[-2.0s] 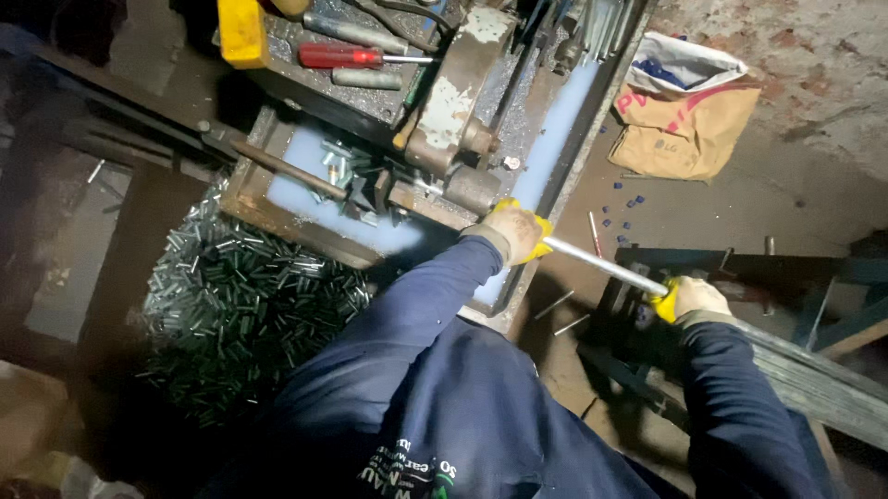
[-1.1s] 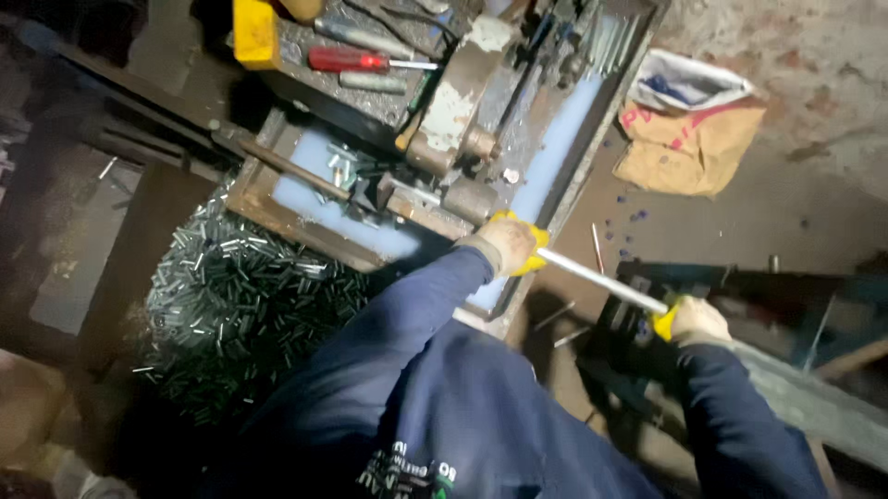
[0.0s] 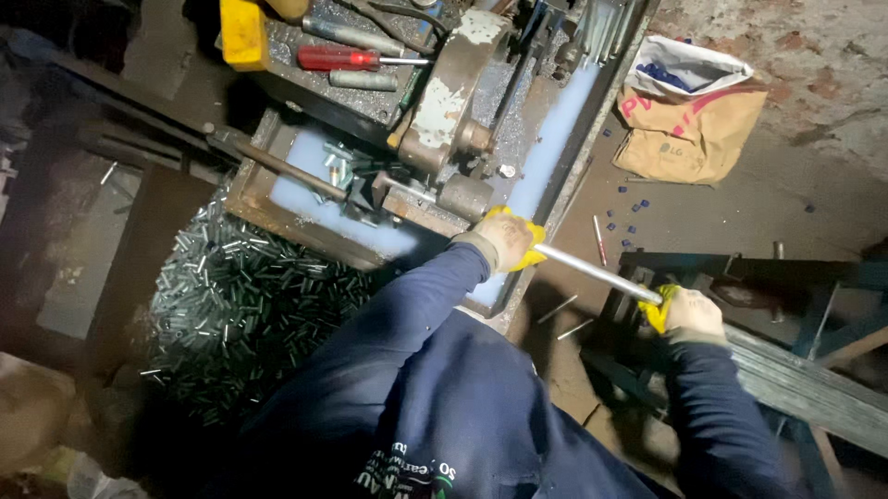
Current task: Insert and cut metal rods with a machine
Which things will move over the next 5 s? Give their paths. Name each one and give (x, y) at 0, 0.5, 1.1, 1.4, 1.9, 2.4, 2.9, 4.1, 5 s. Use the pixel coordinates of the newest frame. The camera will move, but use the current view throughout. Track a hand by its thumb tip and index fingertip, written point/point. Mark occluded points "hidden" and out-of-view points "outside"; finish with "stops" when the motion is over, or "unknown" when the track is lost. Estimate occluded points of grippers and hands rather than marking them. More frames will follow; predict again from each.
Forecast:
right hand: (653, 304)/(667, 295) (663, 310)/(675, 297) (683, 341)/(702, 319) (667, 324)/(682, 315) (668, 316)/(686, 309) (644, 303)/(674, 291) (664, 312)/(668, 309) (660, 315)/(683, 313) (649, 307)/(684, 298)

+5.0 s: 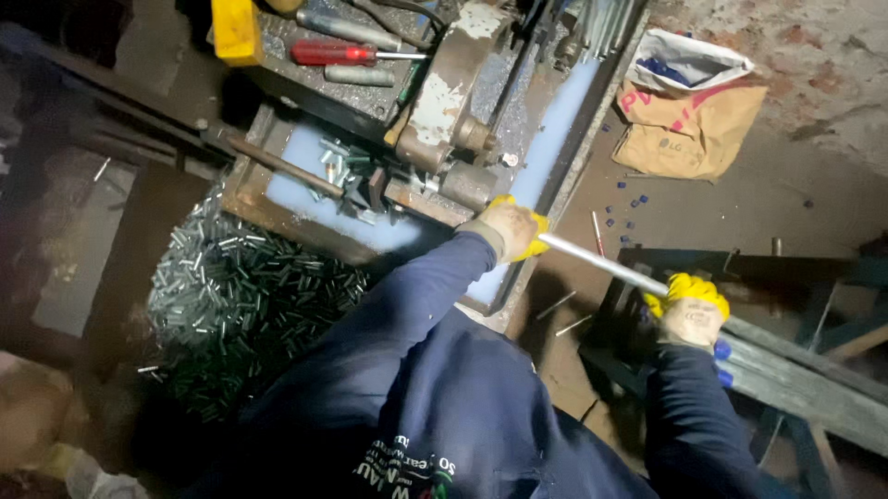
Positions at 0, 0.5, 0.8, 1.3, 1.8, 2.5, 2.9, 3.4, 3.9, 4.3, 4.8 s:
right hand: (646, 305)/(680, 296) (662, 306)/(679, 297) (662, 301)/(674, 294) (670, 307)/(685, 297) (668, 317)/(685, 305) (662, 287)/(681, 293) (669, 307)/(678, 299) (670, 302)/(688, 290) (654, 319)/(679, 311) (664, 307)/(680, 308) (638, 296)/(673, 290)

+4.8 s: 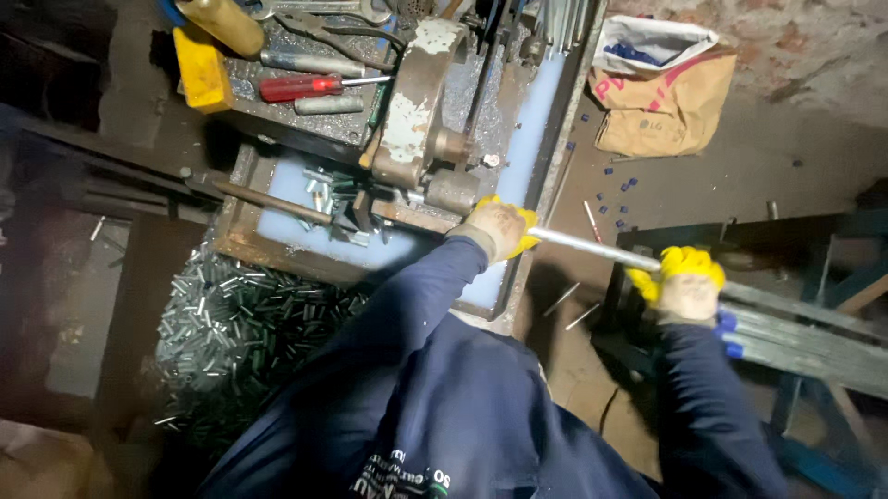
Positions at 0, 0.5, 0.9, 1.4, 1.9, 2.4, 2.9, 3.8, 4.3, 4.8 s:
right hand: (635, 276)/(669, 264) (653, 282)/(656, 277) (653, 273)/(666, 256) (674, 296)/(688, 287) (666, 287)/(679, 272) (646, 268)/(668, 269) (657, 286)/(662, 280) (690, 293)/(702, 282) (667, 287)/(681, 282) (664, 282)/(677, 267)

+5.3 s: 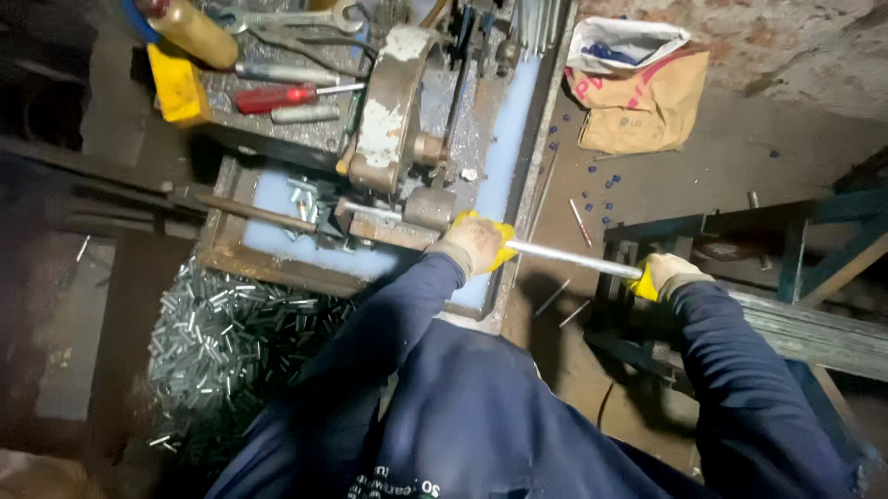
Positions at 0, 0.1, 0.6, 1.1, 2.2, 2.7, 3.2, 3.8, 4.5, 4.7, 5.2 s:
long silver metal rod: (591, 262) (591, 251) (598, 243) (594, 258) (593, 246) (600, 251) (605, 247) (603, 257) (604, 254) (607, 249) (601, 254)
left hand: (516, 247)/(500, 236) (518, 244)/(502, 233) (523, 233)/(511, 224) (518, 249)/(507, 234) (519, 237)/(507, 228) (522, 236)/(509, 232) (528, 233)/(515, 228) (522, 249)/(509, 238) (528, 240)/(517, 234) (530, 234)/(519, 230) (525, 242)/(509, 234)
right hand: (641, 283)/(643, 274) (643, 281)/(645, 273) (643, 269)/(653, 264) (637, 284)/(651, 271) (622, 269)/(647, 252) (637, 270)/(642, 265) (656, 270)/(665, 251) (664, 299)/(670, 283) (643, 274)/(660, 267) (646, 271)/(656, 262) (633, 269)/(643, 266)

